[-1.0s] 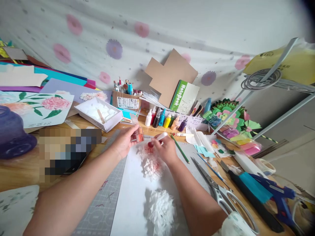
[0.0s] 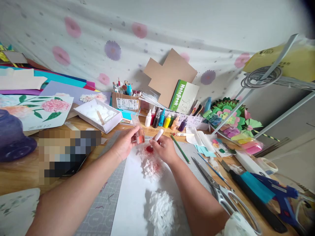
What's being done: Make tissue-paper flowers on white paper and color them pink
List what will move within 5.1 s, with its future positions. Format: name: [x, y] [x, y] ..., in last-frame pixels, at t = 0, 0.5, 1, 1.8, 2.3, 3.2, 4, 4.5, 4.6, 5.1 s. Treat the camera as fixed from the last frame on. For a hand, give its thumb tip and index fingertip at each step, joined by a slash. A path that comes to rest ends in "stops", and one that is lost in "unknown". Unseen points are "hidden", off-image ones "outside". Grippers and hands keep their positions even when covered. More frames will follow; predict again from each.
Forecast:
small blush palette with clear lid: [138, 135] [135, 135] [135, 134] [169, 133] [165, 134] stops
white-handled makeup brush with red bristles: [156, 139] [155, 139] [159, 133] [181, 131] [179, 131] [174, 133] [180, 133] [182, 134] [175, 133] [174, 134]
left hand: [140, 127]/[142, 128] [137, 124]/[139, 128] [137, 125]/[139, 128] [175, 130]/[175, 130] [170, 131]/[170, 129] stops
right hand: [151, 140]/[152, 145] [148, 141]/[149, 146] [154, 133]/[155, 139] [177, 130]/[176, 136] [174, 130]/[174, 136] [171, 133]/[172, 138] [175, 131]/[174, 138] [176, 131]/[176, 138] [173, 132]/[174, 138] [172, 133]/[172, 139]

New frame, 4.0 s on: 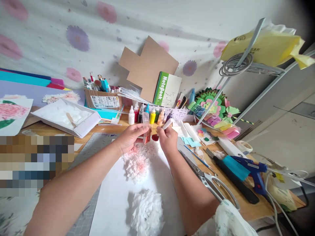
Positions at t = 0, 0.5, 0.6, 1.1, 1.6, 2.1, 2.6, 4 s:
small blush palette with clear lid: [146, 133] [146, 133] [146, 132] [146, 133] [145, 133] [145, 133] [142, 129] [138, 129]
white-handled makeup brush with red bristles: [163, 128] [164, 129] [158, 129] [157, 130] [159, 130] [158, 130] [154, 135] [162, 130]
left hand: [150, 127]/[153, 126] [150, 127]/[153, 126] [149, 127]/[152, 126] [148, 126]/[152, 126] [148, 127]/[151, 127] [149, 127]/[151, 127] [145, 122]/[147, 123] [141, 120]/[144, 122]
right hand: [158, 127]/[158, 134] [159, 127]/[159, 134] [156, 128]/[157, 135] [155, 129]/[155, 136] [155, 129]/[156, 136] [154, 129]/[155, 136] [151, 135]/[155, 140] [157, 132]/[158, 137]

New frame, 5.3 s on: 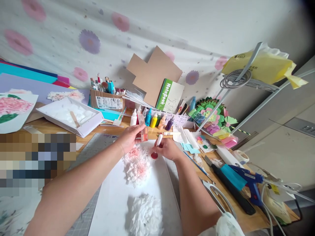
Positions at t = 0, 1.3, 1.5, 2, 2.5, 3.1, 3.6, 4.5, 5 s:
small blush palette with clear lid: [142, 132] [147, 136] [147, 136] [148, 136] [149, 137] [147, 137] [148, 136] [146, 135] [148, 137]
white-handled makeup brush with red bristles: [158, 144] [162, 136] [163, 135] [162, 136] [161, 136] [163, 135] [163, 135] [161, 139] [162, 138]
left hand: [146, 125]/[147, 128] [151, 129]/[153, 131] [152, 129]/[154, 131] [153, 130]/[154, 132] [153, 130]/[155, 132] [152, 129]/[154, 130] [153, 129]/[155, 131] [150, 128]/[152, 130] [153, 131]/[153, 132]
right hand: [156, 147]/[157, 149] [157, 138]/[158, 142] [158, 137]/[159, 140] [157, 139]/[158, 143] [156, 138]/[158, 143] [156, 138]/[157, 142] [156, 136]/[156, 139] [153, 144]/[152, 142] [156, 143]/[155, 141]

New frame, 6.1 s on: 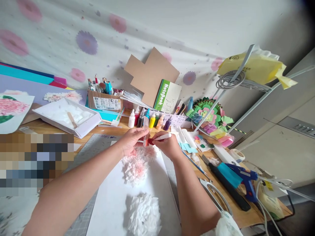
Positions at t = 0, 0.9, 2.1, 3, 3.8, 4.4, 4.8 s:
small blush palette with clear lid: [146, 136] [139, 134] [146, 137] [147, 137] [146, 137] [141, 134] [140, 133]
white-handled makeup brush with red bristles: [160, 138] [154, 143] [159, 135] [157, 136] [158, 138] [160, 134] [159, 135]
left hand: [150, 130]/[151, 132] [147, 126]/[145, 130] [150, 129]/[151, 133] [150, 131]/[152, 133] [150, 130]/[151, 131] [145, 125]/[145, 129] [145, 124]/[145, 128]
right hand: [154, 143]/[153, 141] [151, 151]/[153, 153] [153, 139]/[154, 142] stops

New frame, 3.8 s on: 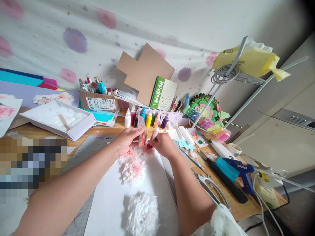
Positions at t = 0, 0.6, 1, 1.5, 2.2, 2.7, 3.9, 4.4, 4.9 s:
small blush palette with clear lid: [142, 136] [137, 133] [136, 132] [136, 132] [141, 136] stops
white-handled makeup brush with red bristles: [154, 136] [156, 133] [155, 134] [149, 140] [158, 132] [156, 133] [154, 135] [158, 131] [158, 130]
left hand: [146, 129]/[147, 130] [140, 124]/[141, 128] [140, 123]/[141, 127] [140, 123]/[141, 127] [145, 128]/[147, 131] [145, 128]/[146, 131] [144, 128]/[146, 130] [145, 127]/[147, 129] [146, 130]/[149, 130]
right hand: [149, 140]/[151, 144] [150, 139]/[151, 143] [151, 138]/[152, 142] [147, 146]/[149, 149] [150, 135]/[151, 139] [149, 137]/[151, 141] [149, 138]/[152, 142] [151, 133]/[152, 138] [152, 133]/[153, 138]

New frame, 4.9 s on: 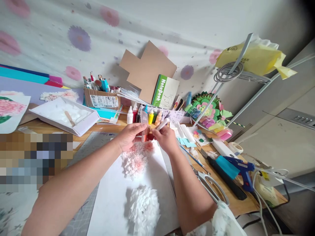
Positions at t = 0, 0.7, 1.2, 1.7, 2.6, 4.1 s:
small blush palette with clear lid: [144, 132] [128, 143] [130, 150] stops
white-handled makeup brush with red bristles: [159, 127] [159, 135] [142, 145] [142, 148] [147, 142] [149, 141]
left hand: [148, 126]/[150, 127] [127, 138]/[134, 133] [130, 146]/[137, 139] [128, 145]/[135, 139] stops
right hand: [153, 130]/[154, 134] [151, 137]/[153, 142] [138, 151]/[139, 153] [136, 154]/[138, 158] [137, 149]/[138, 153] [138, 147]/[139, 154]

